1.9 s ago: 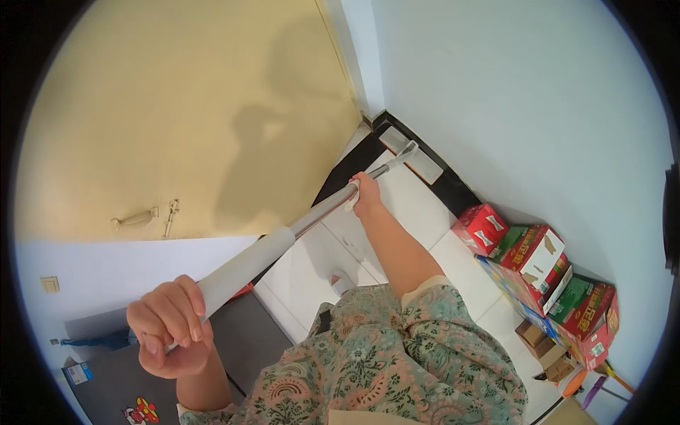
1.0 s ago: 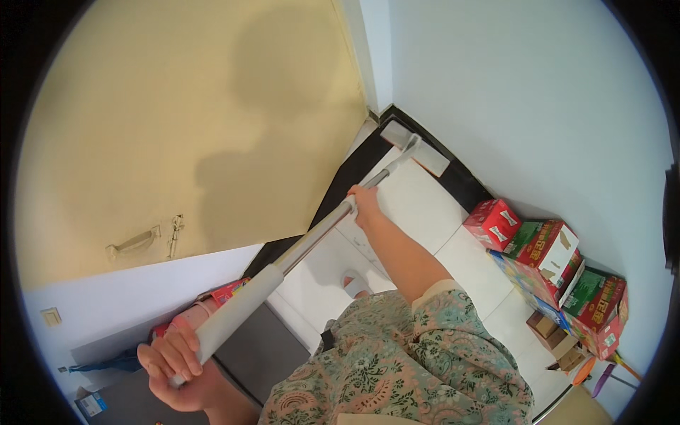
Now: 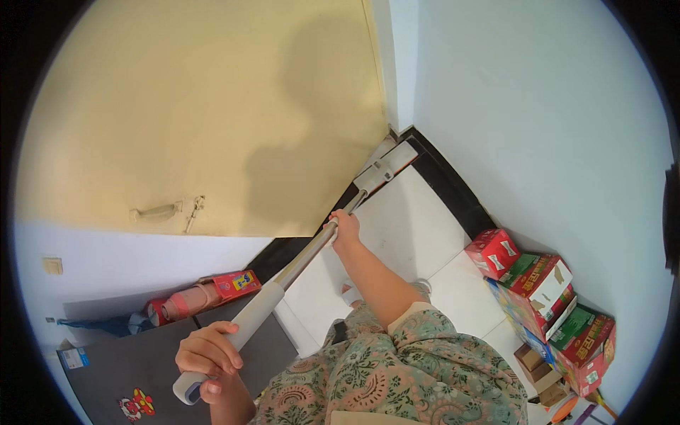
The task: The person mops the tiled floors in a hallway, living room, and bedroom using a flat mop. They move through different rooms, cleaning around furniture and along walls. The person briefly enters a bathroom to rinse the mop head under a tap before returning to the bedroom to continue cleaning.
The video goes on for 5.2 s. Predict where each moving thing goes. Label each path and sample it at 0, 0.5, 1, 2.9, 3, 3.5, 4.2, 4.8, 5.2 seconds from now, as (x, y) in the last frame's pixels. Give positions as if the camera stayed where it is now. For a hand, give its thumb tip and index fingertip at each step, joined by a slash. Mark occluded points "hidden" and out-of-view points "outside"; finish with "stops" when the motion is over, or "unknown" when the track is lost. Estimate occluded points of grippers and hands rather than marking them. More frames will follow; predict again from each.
flat mop with white and steel handle: (313, 250) (306, 251) (291, 249) (279, 328) (284, 327) (501, 292) (534, 341) (556, 335) (557, 346)
pale yellow door: (218, 127) (218, 127) (218, 127) (218, 127) (218, 127) (230, 100) (225, 142) (503, 56) (568, 78)
left hand: (218, 387)/(217, 374) (203, 359)/(212, 358) (179, 362)/(181, 358) (107, 389)/(117, 341) (113, 391)/(116, 323) (95, 210)/(98, 213) (172, 309)/(149, 280) (512, 366)/(496, 402) (531, 333)/(575, 324)
right hand: (335, 210)/(336, 211) (331, 212)/(339, 210) (316, 214)/(327, 208) (324, 300)/(325, 273) (319, 295)/(325, 274) (437, 307)/(445, 298) (483, 345)/(493, 340) (514, 347)/(523, 342) (516, 352)/(525, 347)

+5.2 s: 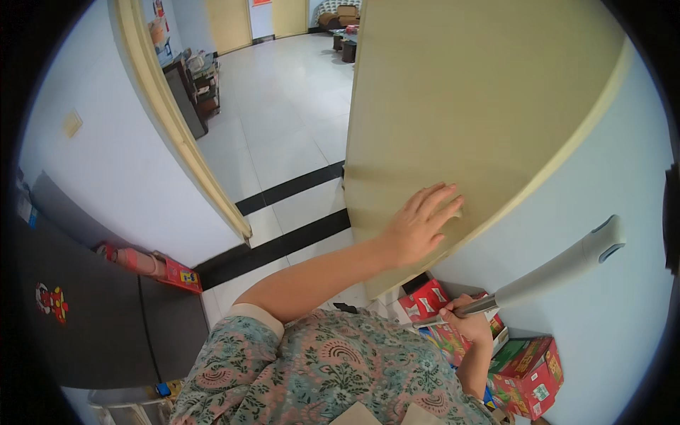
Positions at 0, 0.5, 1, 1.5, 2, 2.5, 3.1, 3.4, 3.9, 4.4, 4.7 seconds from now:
flat mop with white and steel handle: (480, 306) (461, 255) (407, 198) (370, 170) (333, 143) (334, 101) (337, 105) (337, 102) (344, 132) (317, 161) (315, 154)
pale yellow door: (467, 127) (464, 147) stops
left hand: (439, 238)/(456, 199) (235, 267)/(230, 253) (193, 288)/(192, 281) (221, 180)/(227, 171) (295, 56)/(308, 48) (332, 59)/(331, 55) (324, 53)/(328, 52) (318, 49)/(320, 46) (325, 63)/(329, 65) (307, 82)/(317, 79) (304, 80)/(307, 79)
right hand: (442, 312)/(449, 311) (421, 266)/(430, 268) (372, 209)/(378, 210) (347, 175)/(352, 177) (321, 149)/(328, 152) (331, 142)/(338, 145) (340, 151)/(345, 153) (345, 149)/(349, 149) (352, 176)/(356, 178) (332, 209)/(328, 215) (324, 205)/(324, 211)

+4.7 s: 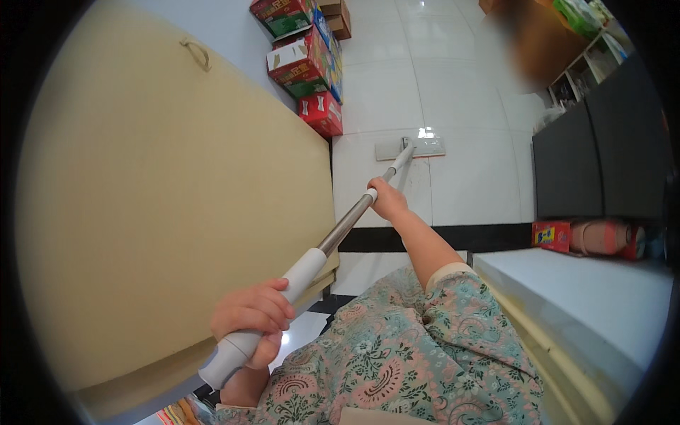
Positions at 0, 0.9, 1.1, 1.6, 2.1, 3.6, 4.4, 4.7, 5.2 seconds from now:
flat mop with white and steel handle: (347, 223) (267, 368) (263, 341) (281, 290) (434, 186) (340, 387) (441, 359) (391, 390) (355, 385)
left hand: (275, 329)/(268, 327) outside outside (170, 382)/(171, 377) (381, 261)/(377, 244) outside outside outside outside
right hand: (369, 197)/(372, 189) (309, 324)/(306, 317) (299, 304)/(295, 296) (308, 267)/(309, 260) (434, 176)/(433, 172) (372, 323)/(372, 321) (440, 301)/(441, 295) (394, 329)/(395, 323) (369, 318)/(368, 315)

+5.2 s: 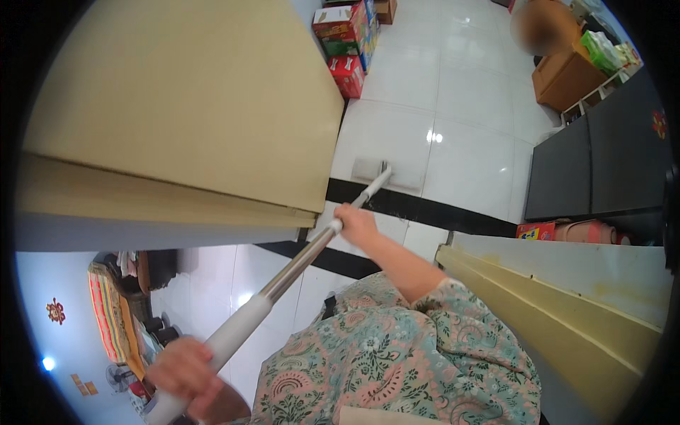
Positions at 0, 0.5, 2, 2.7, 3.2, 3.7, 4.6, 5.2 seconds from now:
flat mop with white and steel handle: (306, 256) (276, 317) (265, 381) (263, 380) (252, 397) (291, 385) (317, 410) (232, 393)
left hand: (215, 397)/(190, 394) outside/(209, 420) outside outside outside outside outside outside
right hand: (338, 225)/(337, 221) (318, 272)/(318, 265) (306, 336)/(304, 334) (303, 328)/(300, 325) (294, 349)/(293, 347) (333, 334)/(333, 331) (355, 356)/(359, 356) (273, 352)/(275, 348)

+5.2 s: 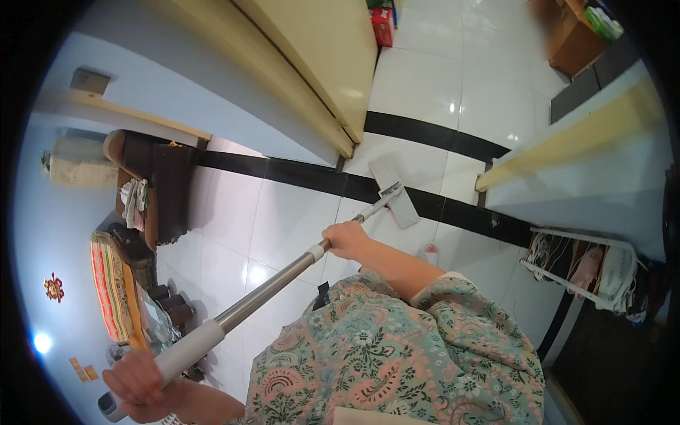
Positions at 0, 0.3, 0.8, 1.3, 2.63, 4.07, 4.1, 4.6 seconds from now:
flat mop with white and steel handle: (282, 279) (267, 253) (303, 284) (397, 228) (469, 276) (347, 138) (359, 129) (491, 76)
left hand: (126, 395)/(132, 393) (124, 367)/(128, 361) (187, 414)/(174, 401) (329, 356)/(312, 347) outside/(315, 325) (144, 181)/(152, 174) (157, 160)/(164, 155) (513, 13)/outside
right hand: (329, 248)/(332, 242) (315, 227)/(315, 221) (338, 252)/(339, 247) (419, 200)/(419, 197) (465, 264)/(470, 262) (390, 146)/(390, 142) (398, 142)/(397, 138) (488, 111)/(488, 107)

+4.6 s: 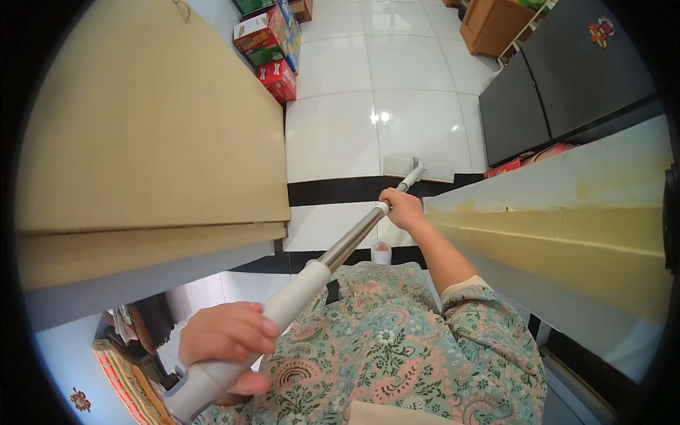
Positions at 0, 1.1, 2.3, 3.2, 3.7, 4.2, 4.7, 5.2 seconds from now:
flat mop with white and steel handle: (355, 235) (382, 53) (564, 68) outside (298, 84) (317, 240) (309, 316) (247, 402)
left hand: (274, 375)/(242, 343) outside (607, 78)/(606, 73) outside outside (263, 341)/(248, 334) (275, 410)/(272, 404) outside
right hand: (389, 206)/(388, 202) (392, 92)/(385, 85) unknown

